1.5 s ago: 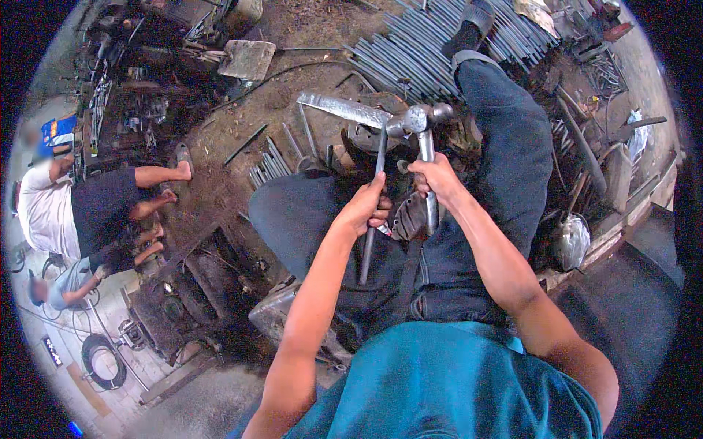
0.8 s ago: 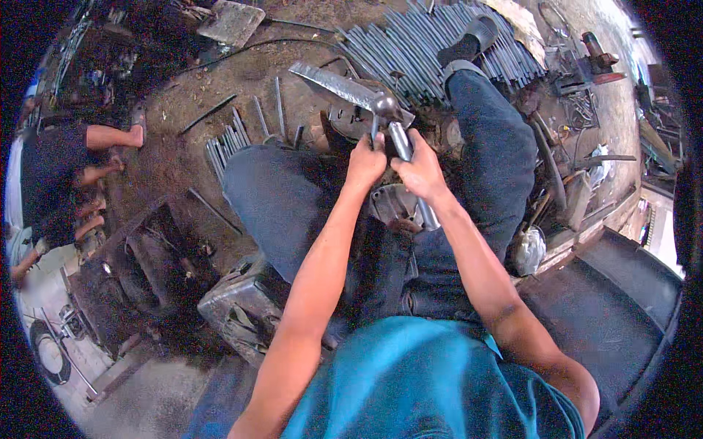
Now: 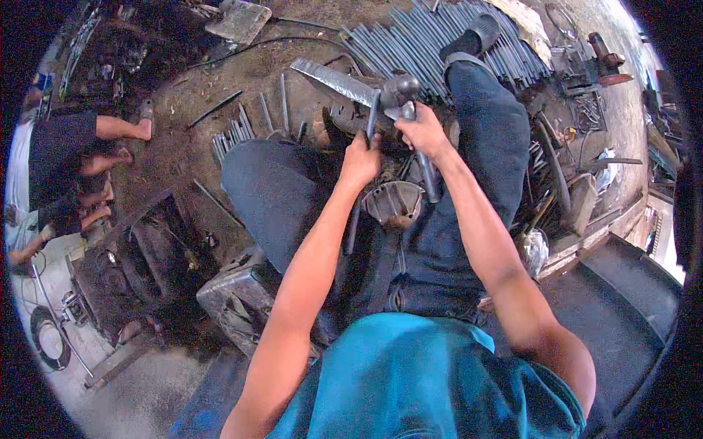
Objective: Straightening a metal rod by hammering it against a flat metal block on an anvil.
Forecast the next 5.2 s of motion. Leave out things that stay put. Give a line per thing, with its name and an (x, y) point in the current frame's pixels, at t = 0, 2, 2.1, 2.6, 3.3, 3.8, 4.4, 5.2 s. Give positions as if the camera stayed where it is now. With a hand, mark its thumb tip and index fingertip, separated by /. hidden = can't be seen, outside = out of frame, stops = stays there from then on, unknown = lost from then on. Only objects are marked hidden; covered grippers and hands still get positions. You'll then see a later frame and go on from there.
steel ball-peen hammer: (416, 132) (419, 141) (418, 141) (412, 138) (414, 131) (405, 119) (414, 115) (428, 68)
grey metal rod: (360, 172) (361, 175) (361, 175) (362, 174) (362, 174) (361, 176) (365, 179) (364, 188)
left hand: (378, 134)/(367, 139) (373, 152)/(363, 148) (373, 152)/(364, 149) (373, 157)/(363, 150) (376, 153)/(364, 150) (377, 156)/(367, 154) (379, 152)/(369, 153) (379, 148)/(379, 173)
right hand: (394, 121)/(395, 119) (390, 108)/(419, 91) (389, 108)/(419, 91) (388, 99)/(414, 86) (382, 82)/(401, 84) (367, 71)/(379, 67) (374, 76)/(384, 75) (377, 13)/(388, 6)

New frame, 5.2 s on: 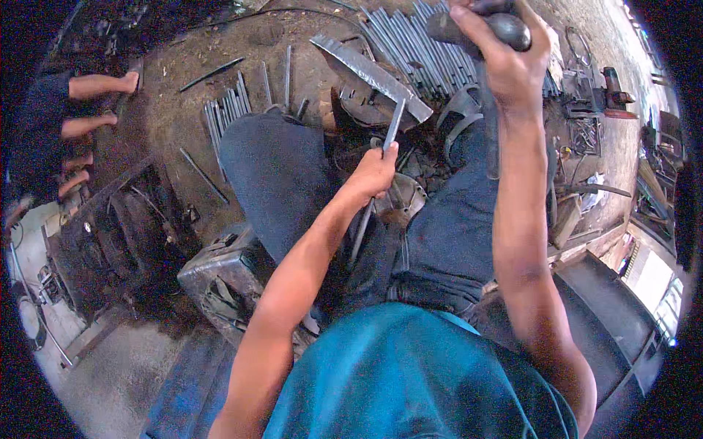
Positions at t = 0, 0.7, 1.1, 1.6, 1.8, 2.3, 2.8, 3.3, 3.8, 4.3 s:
steel ball-peen hammer: (491, 88) (498, 83) (471, 114) (456, 125) (479, 104) (457, 118) (449, 119) (505, 74) (483, 102) (451, 128)
right hand: (455, 16)/(469, 13) (473, 24)/(488, 20) (454, 63)/(461, 60) (428, 76)/(434, 74) (458, 45)/(467, 39) (429, 69)/(435, 66) (425, 66)/(432, 63) (490, 7)/(501, 1) (469, 37)/(474, 32) (431, 67)/(437, 65)

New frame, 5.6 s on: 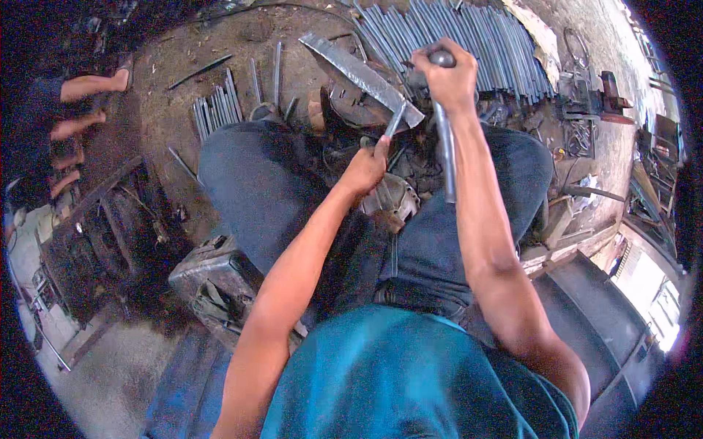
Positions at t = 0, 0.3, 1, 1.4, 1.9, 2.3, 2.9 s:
steel ball-peen hammer: (443, 121) (525, 98) (490, 108) (468, 104) (422, 120) (488, 105) (485, 107)
left hand: (387, 139)/(380, 171) (384, 138)/(379, 154) (381, 134)/(382, 164) (382, 133)/(384, 163) (384, 131)/(385, 161) (378, 133)/(382, 158) (371, 124)/(374, 152)
right hand: (421, 52)/(429, 51) (540, 8)/(552, 4) (463, 41)/(473, 34) (424, 35)/(431, 30) (387, 52)/(394, 45) (468, 12)/(477, 14) (459, 5)/outside

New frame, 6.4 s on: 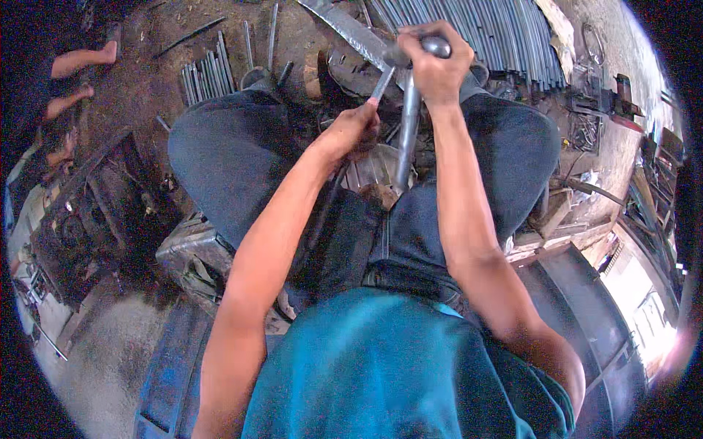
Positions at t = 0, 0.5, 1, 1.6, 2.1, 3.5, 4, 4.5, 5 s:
steel ball-peen hammer: (412, 108) (424, 124) (434, 139) (425, 139) (422, 134) (422, 102) (413, 100) (421, 99) (465, 112)
grey metal rod: (346, 154) (351, 154) (341, 156) (361, 240) (356, 213) (385, 154) (364, 155) (363, 161) (366, 156)
left hand: (379, 98)/(382, 122) (373, 99)/(371, 125) (362, 93)/(363, 123) (389, 224)/(385, 234) (384, 182)/(378, 197) (429, 157)/(414, 145) (405, 156)/(395, 138) (407, 145)/(400, 135) (389, 114)/(388, 130)

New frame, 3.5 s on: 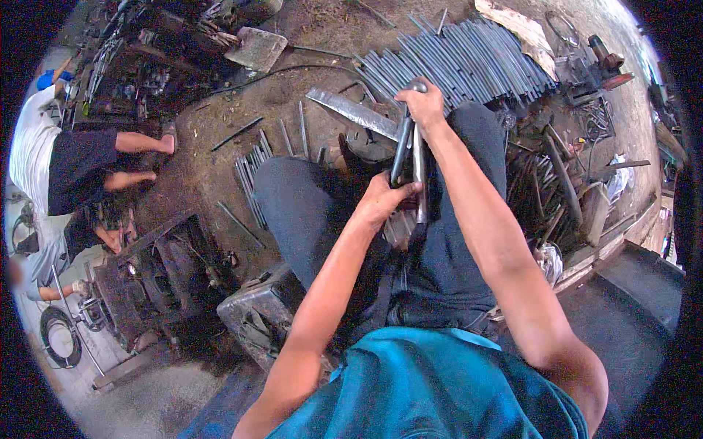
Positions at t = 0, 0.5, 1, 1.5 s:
steel ball-peen hammer: (418, 148) (405, 146) (416, 146) (441, 139)
grey metal rod: (391, 192) (377, 198) (382, 206) (388, 205)
left hand: (423, 183)/(415, 181) (409, 191)/(399, 180) (411, 183)/(407, 179) (395, 166)/(403, 181)
right hand: (399, 96)/(407, 91) (395, 125)/(415, 108) (397, 154)/(401, 156) (419, 139)/(427, 144)

